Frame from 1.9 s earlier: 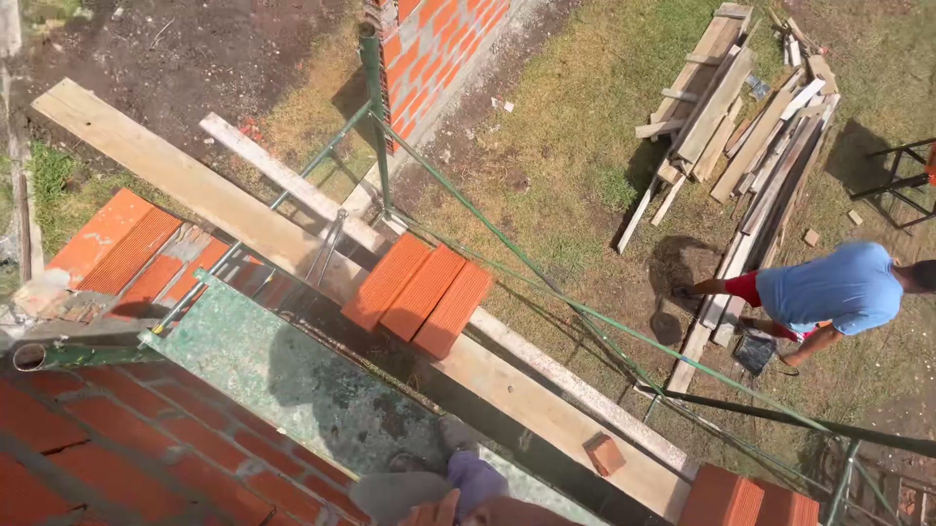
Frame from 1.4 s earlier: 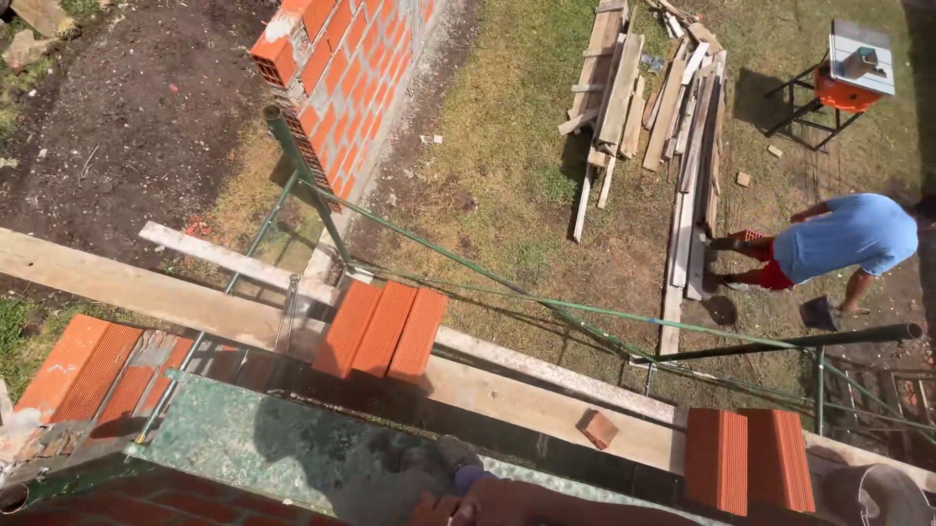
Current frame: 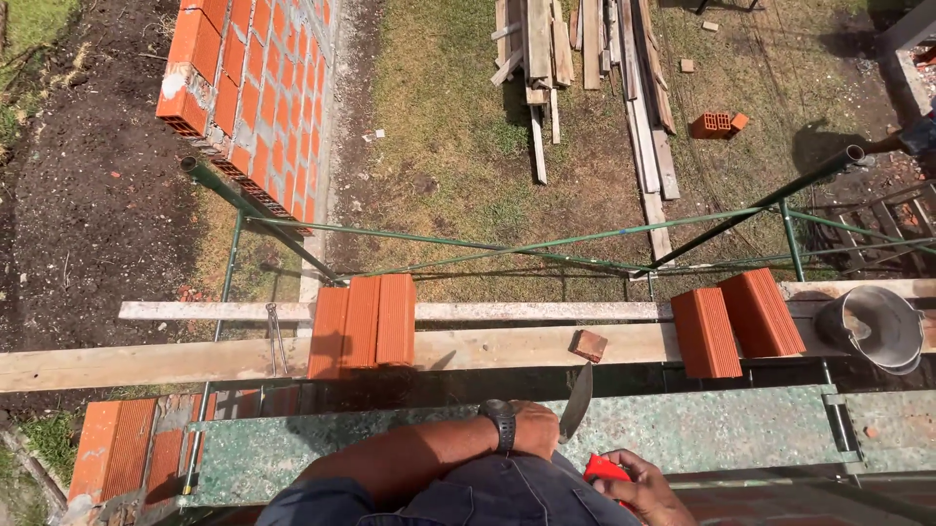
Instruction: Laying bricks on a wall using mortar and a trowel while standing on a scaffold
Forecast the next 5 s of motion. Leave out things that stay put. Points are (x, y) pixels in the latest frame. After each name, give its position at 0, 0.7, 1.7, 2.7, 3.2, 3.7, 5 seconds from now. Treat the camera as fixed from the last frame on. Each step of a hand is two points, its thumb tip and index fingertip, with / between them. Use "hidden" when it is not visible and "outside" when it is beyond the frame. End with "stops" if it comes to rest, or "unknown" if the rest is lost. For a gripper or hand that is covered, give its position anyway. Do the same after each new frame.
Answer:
steel bricklaying trowel: (576, 403) (651, 433) (641, 442) (659, 480) (650, 483) (635, 461) (625, 469)
red tape measure: (605, 472) (666, 493) (663, 500) (662, 507) (653, 512) (656, 523) (629, 519)
left hand: (554, 462)/(535, 447) (601, 460)/(596, 468) (616, 491)/(593, 477) (627, 509)/(615, 503) (618, 513)/(638, 514) (619, 471)/(607, 471) outside/(572, 497)
right hand: (597, 484)/(602, 470) (668, 498)/(660, 481) (665, 505)/(644, 497) (685, 522)/(662, 500) outside/(644, 516) outside (626, 524)/(615, 503)

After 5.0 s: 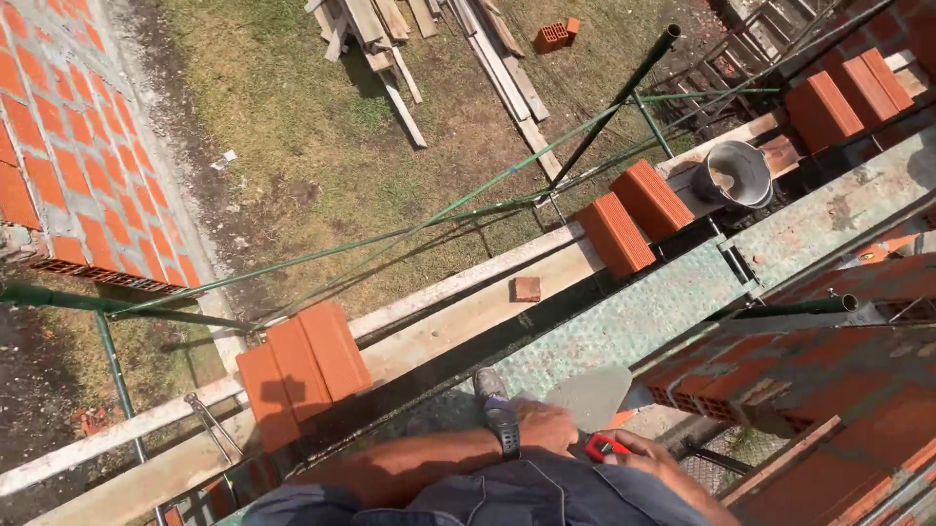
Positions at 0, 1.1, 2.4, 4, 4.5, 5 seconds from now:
steel bricklaying trowel: (588, 399) (557, 392) (553, 390) (574, 323) (627, 464) (596, 510)
red tape measure: (607, 447) (564, 459) (562, 451) (656, 510) stops
left hand: (581, 465)/(554, 446) (492, 408)/(502, 426) (550, 465)/(523, 452) (519, 387)/(506, 364) unknown
right hand: (606, 455)/(591, 438) (565, 459)/(559, 447) (564, 463)/(555, 437) (593, 373)/(588, 375) (609, 502)/(610, 516) outside

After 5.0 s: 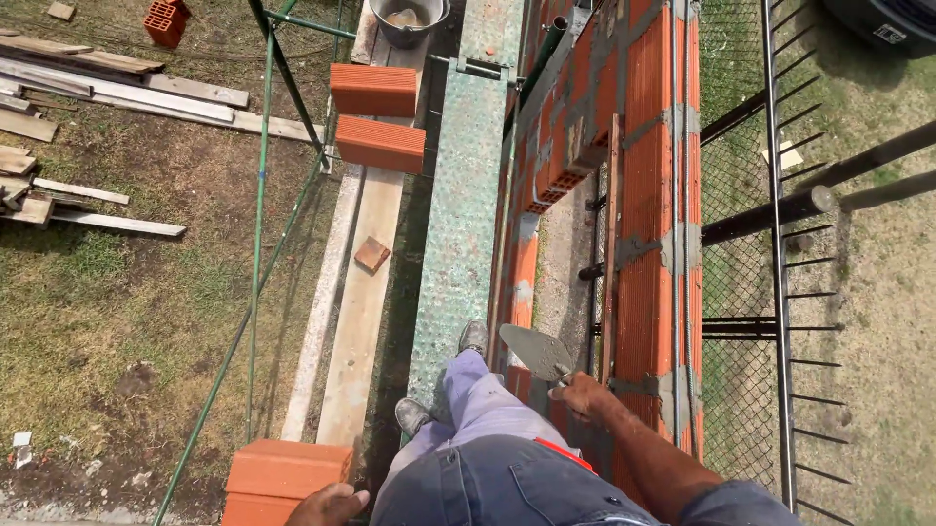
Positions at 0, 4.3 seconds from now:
steel bricklaying trowel: (540, 355) (551, 396)
left hand: (366, 507)/(361, 510) (249, 479)/(251, 483)
right hand: (553, 395)/(565, 401) (541, 438)/(550, 437)

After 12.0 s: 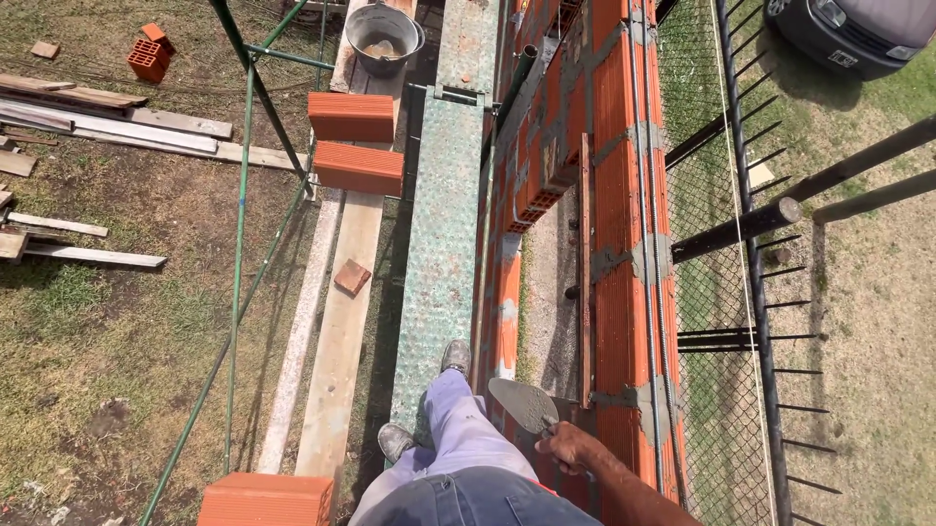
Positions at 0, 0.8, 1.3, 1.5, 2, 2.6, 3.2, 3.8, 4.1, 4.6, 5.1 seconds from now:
steel bricklaying trowel: (526, 408) (528, 409) (530, 411) (528, 413) (528, 413) (525, 409) (534, 403) (539, 371) (537, 357) (527, 364) (520, 360)
right hand: (537, 447)/(544, 449) (539, 447)/(547, 451) (540, 449)/(550, 453) (540, 449)/(556, 455) (542, 450)/(558, 460) (539, 445)/(556, 451) (553, 441)/(566, 447) (557, 407)/(568, 416) (553, 391)/(566, 398) (550, 398)/(560, 406) (548, 393)/(555, 398)

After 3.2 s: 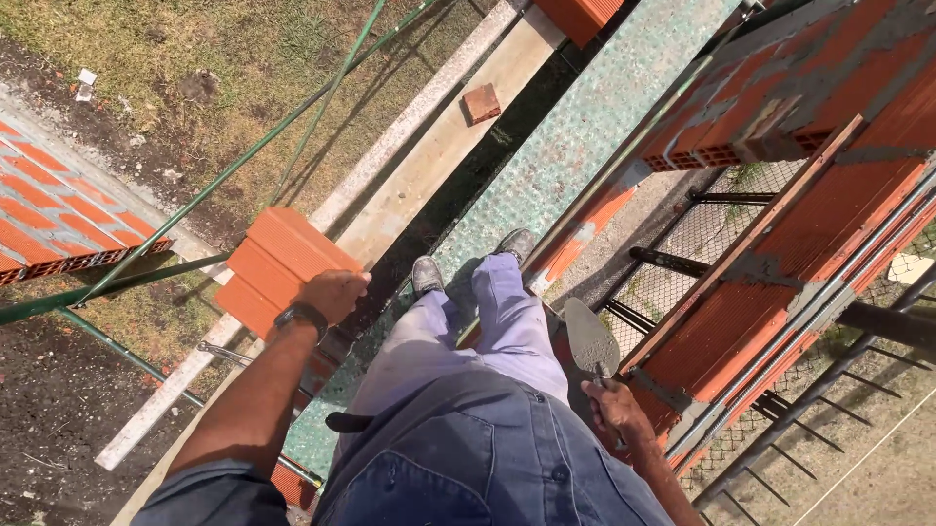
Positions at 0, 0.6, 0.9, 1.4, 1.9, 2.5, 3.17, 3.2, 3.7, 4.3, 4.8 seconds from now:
steel bricklaying trowel: (591, 343) (612, 319) (623, 308) (605, 305) (598, 296) (601, 292) (588, 292) (587, 292) (594, 298) (601, 304) (593, 282)
bucket full of mortar: hidden hidden hidden hidden hidden hidden (280, 122) (280, 122) (280, 122) (340, 105) (441, 199)
left hand: (366, 275)/(364, 299) (422, 251)/(414, 262) (429, 233)/(427, 256) (390, 197)/(386, 218) (375, 210)/(368, 234) (367, 207)/(351, 215) (317, 162)/(320, 174) (315, 158)/(318, 169) (312, 114)/(307, 132) (334, 112)/(333, 127) (429, 208)/(434, 194)
right hand: (584, 384)/(593, 397) (605, 359)/(609, 373) (616, 346)/(622, 360) (605, 348)/(608, 360) (604, 341)/(606, 350) (604, 331)/(609, 343) (595, 331)/(604, 339) (594, 329)/(605, 338) unknown

